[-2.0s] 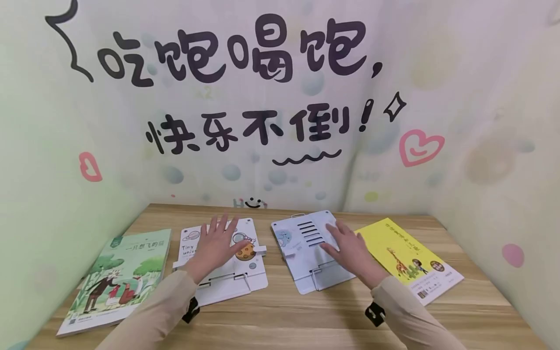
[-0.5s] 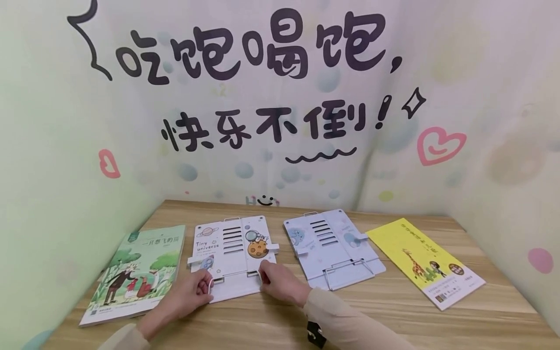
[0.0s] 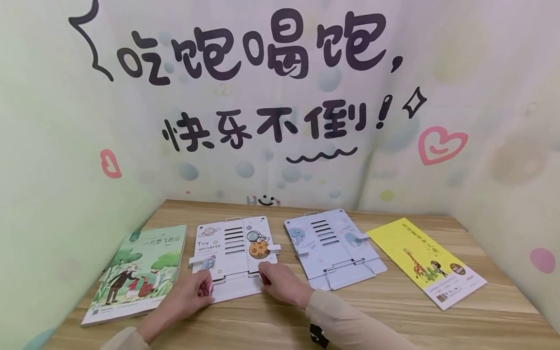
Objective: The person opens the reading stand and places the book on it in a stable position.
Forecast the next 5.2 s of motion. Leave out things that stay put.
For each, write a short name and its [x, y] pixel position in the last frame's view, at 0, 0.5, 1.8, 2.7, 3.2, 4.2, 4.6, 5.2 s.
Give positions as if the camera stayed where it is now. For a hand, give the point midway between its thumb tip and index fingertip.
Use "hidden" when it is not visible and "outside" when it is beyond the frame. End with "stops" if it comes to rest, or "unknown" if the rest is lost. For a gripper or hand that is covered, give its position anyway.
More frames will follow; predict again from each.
left hand: [211, 296] [212, 297] [194, 247] [194, 248] [193, 242] [189, 241] [184, 221] [241, 201]
right hand: [262, 285] [262, 287] [272, 238] [270, 238] [270, 234] [272, 232] [274, 234] [275, 239]

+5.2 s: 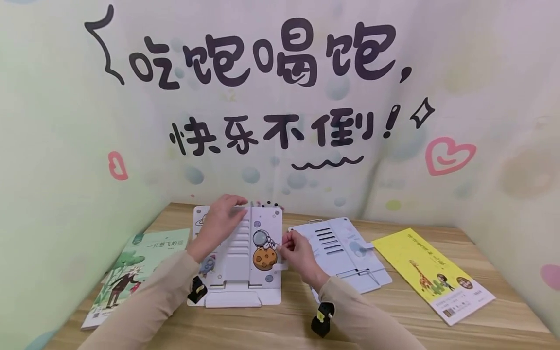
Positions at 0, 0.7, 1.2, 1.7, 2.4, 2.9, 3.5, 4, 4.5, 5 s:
white reading stand with space cartoons: [238, 253] [239, 260] [236, 265] [232, 273] [228, 276] [228, 277] [230, 277] [233, 277] [232, 277] [228, 276]
left hand: [246, 206] [258, 211] [257, 221] [253, 232] [249, 241] [249, 243] [250, 243] [250, 240] [247, 239] [240, 234]
right hand: [279, 246] [276, 256] [286, 242] [282, 245] [282, 250] [286, 251] [282, 249] [288, 250] [292, 253] [297, 261]

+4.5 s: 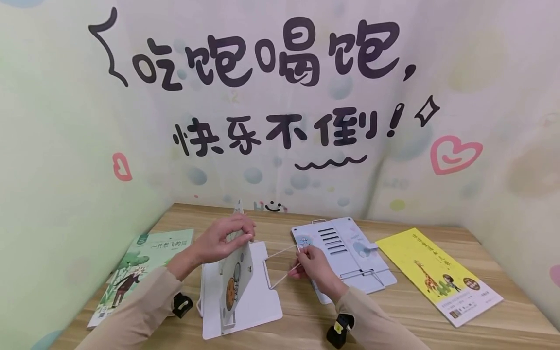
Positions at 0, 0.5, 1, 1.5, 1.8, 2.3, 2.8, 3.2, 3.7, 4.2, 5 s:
left hand: [250, 239] [243, 235] [230, 233] [232, 234] [234, 233] [238, 235] [249, 237] [255, 238] [258, 239] [262, 240] [266, 242]
right hand: [295, 254] [301, 262] [282, 264] [272, 287] [268, 291] stops

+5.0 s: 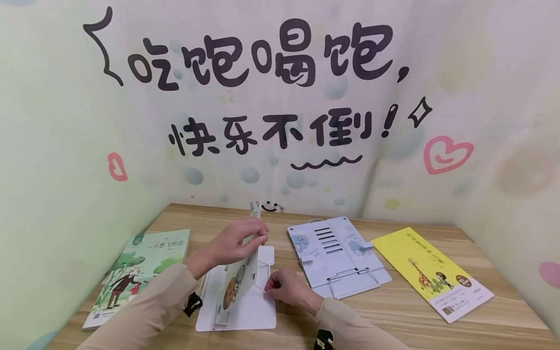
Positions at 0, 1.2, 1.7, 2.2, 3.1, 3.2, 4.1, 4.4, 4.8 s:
white reading stand with space cartoons: [237, 276] [240, 270] [242, 268] [242, 259] [239, 255] [239, 255] [235, 256] stops
left hand: [263, 241] [247, 219] [239, 219] [222, 221] [199, 238] [198, 240] [189, 258] stops
right hand: [266, 294] [236, 303] [248, 292] [270, 273] [282, 248] [282, 246] [277, 235] stops

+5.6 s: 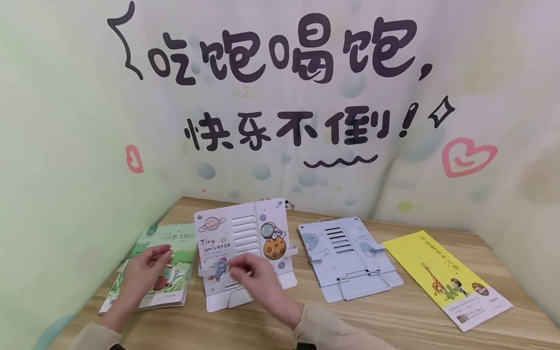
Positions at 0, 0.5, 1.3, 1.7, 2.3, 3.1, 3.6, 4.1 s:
green illustrated book: [157, 269] [152, 265] [157, 267] [152, 266] [145, 258] [221, 220] [242, 209] [246, 219]
left hand: [170, 250] [118, 264] unknown
right hand: [229, 268] [181, 300] [177, 291] [177, 292] [179, 274] [261, 222] [278, 212] [281, 220]

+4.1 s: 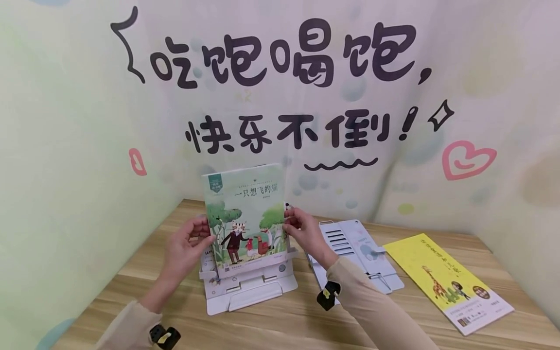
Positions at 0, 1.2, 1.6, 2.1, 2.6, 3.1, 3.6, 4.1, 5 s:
green illustrated book: [247, 221] [246, 244] stops
left hand: [212, 231] [213, 252] [211, 251] [235, 241] [301, 258] [326, 271] [332, 279] [338, 289] [343, 291]
right hand: [282, 222] [281, 242] [282, 242] [303, 241] [348, 248] [376, 258] [384, 266] [385, 276] [384, 282]

